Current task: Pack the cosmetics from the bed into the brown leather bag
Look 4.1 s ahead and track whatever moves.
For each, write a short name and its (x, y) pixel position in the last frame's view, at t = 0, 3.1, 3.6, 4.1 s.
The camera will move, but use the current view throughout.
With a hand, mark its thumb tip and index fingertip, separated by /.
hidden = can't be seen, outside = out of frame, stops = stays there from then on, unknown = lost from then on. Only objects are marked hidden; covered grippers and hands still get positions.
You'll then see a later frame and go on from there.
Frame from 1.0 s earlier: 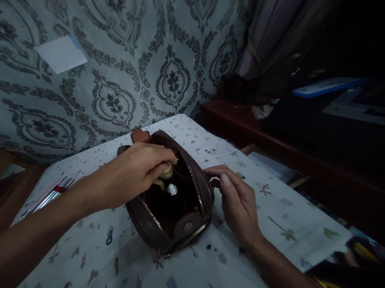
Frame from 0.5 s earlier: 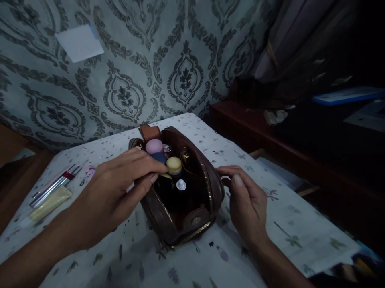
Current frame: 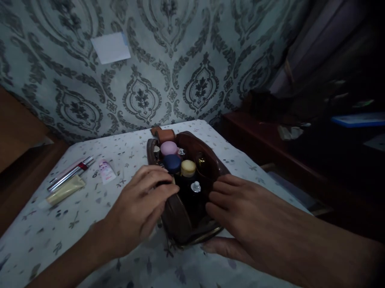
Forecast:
brown leather bag: (188, 188) (165, 166) (197, 176) (190, 188)

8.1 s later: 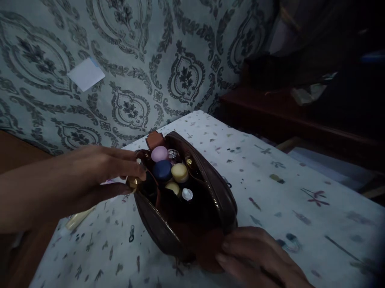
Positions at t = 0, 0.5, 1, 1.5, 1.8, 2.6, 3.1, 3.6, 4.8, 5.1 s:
brown leather bag: hidden hidden (188, 198) (189, 197) (190, 192) (189, 188) (188, 188) (189, 189) (175, 192) (175, 192)
dark bottle with gold cap: (135, 182) (152, 192) (169, 202) hidden hidden (171, 200) (170, 201) hidden hidden hidden

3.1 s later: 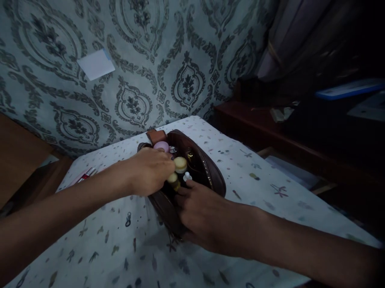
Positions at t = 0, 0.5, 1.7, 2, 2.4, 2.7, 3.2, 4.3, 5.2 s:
brown leather bag: (188, 178) (189, 178) (177, 180) (177, 180) (177, 180) (177, 180) (177, 180) (178, 180) (174, 177)
cream-yellow tube with white cap: (71, 204) (71, 204) (71, 204) (71, 204) (71, 204) (69, 206) (100, 207) (244, 206) (194, 191)
left hand: (160, 177)/(162, 180) (165, 180)/(163, 178) (108, 212)/(114, 205) (75, 206)/(80, 198) (64, 211)/(61, 208) (65, 217)/(61, 210) (91, 223)/(99, 211) (163, 218)/(170, 191) (167, 212)/(167, 199)

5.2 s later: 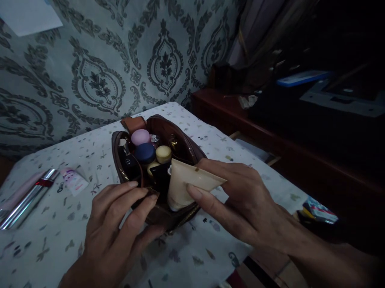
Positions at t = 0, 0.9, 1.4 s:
cream-yellow tube with white cap: (188, 184) (171, 198) (164, 203)
right hand: (190, 186)/(209, 200) (178, 212)/(167, 215) (171, 207)/(164, 210)

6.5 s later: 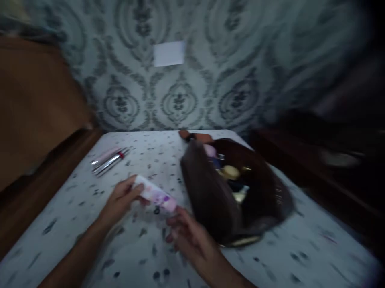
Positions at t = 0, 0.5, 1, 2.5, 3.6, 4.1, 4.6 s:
brown leather bag: (232, 192) (246, 191) (251, 184) (262, 189) (215, 179) stops
white and pink cartoon tube: (155, 194) (207, 197) (300, 203) hidden (248, 199) stops
silver bottle with red band: (111, 163) (111, 163) (111, 163) (111, 163) (111, 163) (112, 157) (118, 160)
right hand: (178, 231)/(169, 212) (284, 236)/(270, 223) (292, 260)/(280, 245) (281, 252)/(290, 223) unknown

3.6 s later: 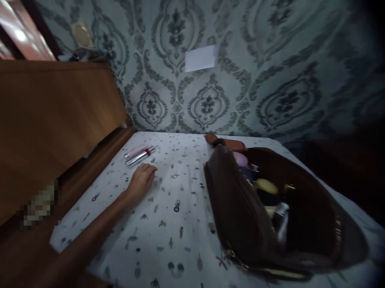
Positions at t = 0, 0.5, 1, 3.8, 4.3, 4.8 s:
silver bottle with red band: (140, 156) (142, 154) (146, 157) hidden hidden (176, 192)
slim pale pink tube: (136, 150) (136, 150) (136, 150) (136, 150) (140, 148) (175, 135)
left hand: (153, 172)/(158, 172) (140, 159)/(138, 153) (149, 162)/(146, 160) (164, 164)/(159, 166) (143, 150)/(140, 149) (181, 138)/(179, 135)

